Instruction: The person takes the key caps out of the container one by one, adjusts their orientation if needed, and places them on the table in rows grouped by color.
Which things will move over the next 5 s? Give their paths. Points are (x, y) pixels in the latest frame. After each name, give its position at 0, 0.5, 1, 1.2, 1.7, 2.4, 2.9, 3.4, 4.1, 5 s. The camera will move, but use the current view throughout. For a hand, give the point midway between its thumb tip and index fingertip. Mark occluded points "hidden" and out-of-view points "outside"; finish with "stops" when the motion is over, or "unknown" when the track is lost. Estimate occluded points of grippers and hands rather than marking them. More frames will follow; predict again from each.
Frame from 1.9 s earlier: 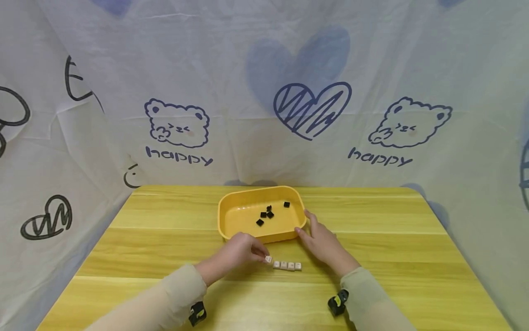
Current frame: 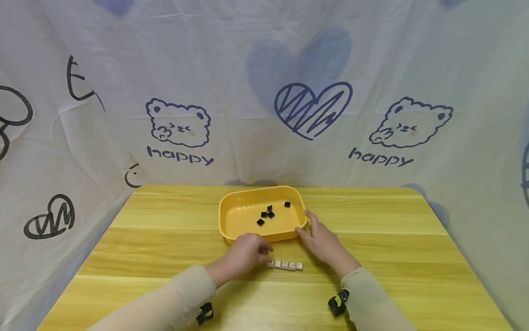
black key cap: (260, 222) (260, 222) (260, 222) (260, 222) (261, 227) (262, 218) (274, 225) (283, 245) (298, 270) (298, 277)
left hand: (270, 251) (263, 223) (263, 222) (264, 221) (260, 222) (262, 218) (272, 224) (282, 243) (296, 266) (295, 273)

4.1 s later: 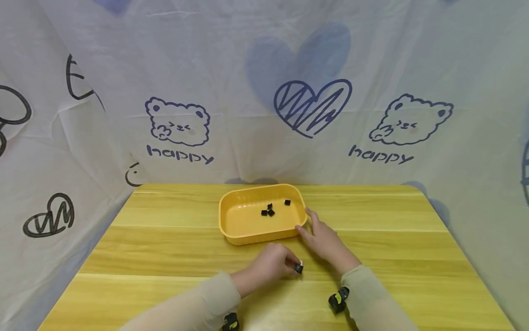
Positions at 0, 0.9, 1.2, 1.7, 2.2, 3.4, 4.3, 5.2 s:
black key cap: (264, 212) (264, 212) (264, 212) (264, 212) (264, 212) (264, 212) (266, 219) (278, 213)
left hand: (296, 264) (295, 271) (297, 271) (298, 269) (298, 268) (269, 215) (263, 214) (280, 212)

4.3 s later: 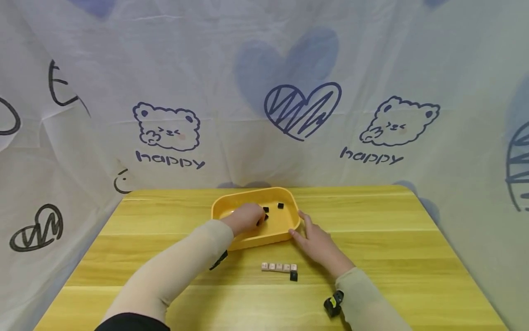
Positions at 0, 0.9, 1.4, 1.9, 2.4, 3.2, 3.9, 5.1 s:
black key cap: (259, 222) (271, 216) (277, 238) (283, 267) (284, 280) (286, 278) stops
left hand: (256, 217) (272, 215) (275, 236) (278, 263) (282, 276) (283, 274) (283, 271) (264, 217)

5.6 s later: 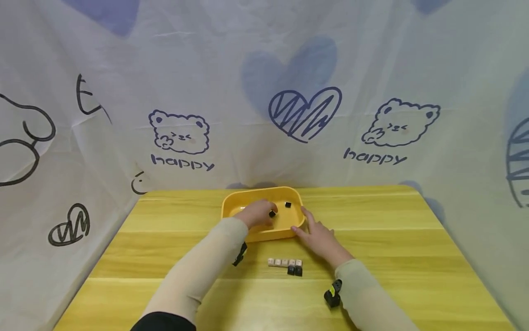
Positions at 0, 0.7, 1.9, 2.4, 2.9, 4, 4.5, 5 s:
black key cap: (272, 214) (273, 220) (278, 244) (282, 261) (283, 271) (285, 271) stops
left hand: (273, 215) (272, 220) (279, 242) (277, 258) (280, 267) (281, 265) (284, 266) (288, 265)

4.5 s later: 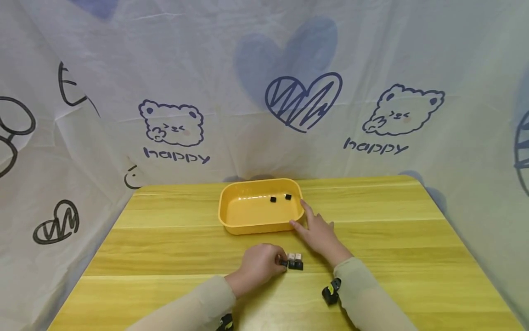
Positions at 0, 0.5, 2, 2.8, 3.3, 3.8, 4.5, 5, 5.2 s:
black key cap: (273, 200) (273, 200) (273, 200) (274, 201) (270, 212) (268, 203) (270, 215) (273, 249) (273, 258)
left hand: (283, 260) (287, 259) (272, 203) (275, 205) (267, 209) (270, 202) (271, 212) (272, 245) (271, 253)

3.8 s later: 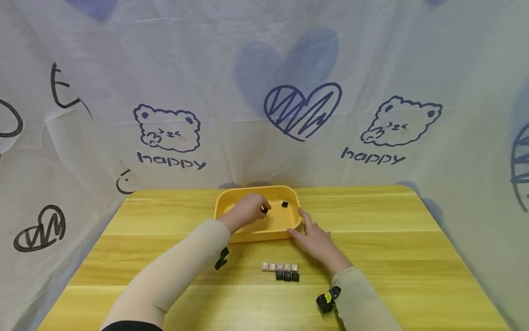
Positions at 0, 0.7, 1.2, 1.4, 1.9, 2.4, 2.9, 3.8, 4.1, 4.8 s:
black key cap: (264, 211) (267, 223) (269, 259) (269, 268) (270, 275) stops
left hand: (267, 210) (268, 221) (268, 255) (267, 263) (269, 272) (271, 269) (273, 262) (281, 218) (283, 209) (284, 209)

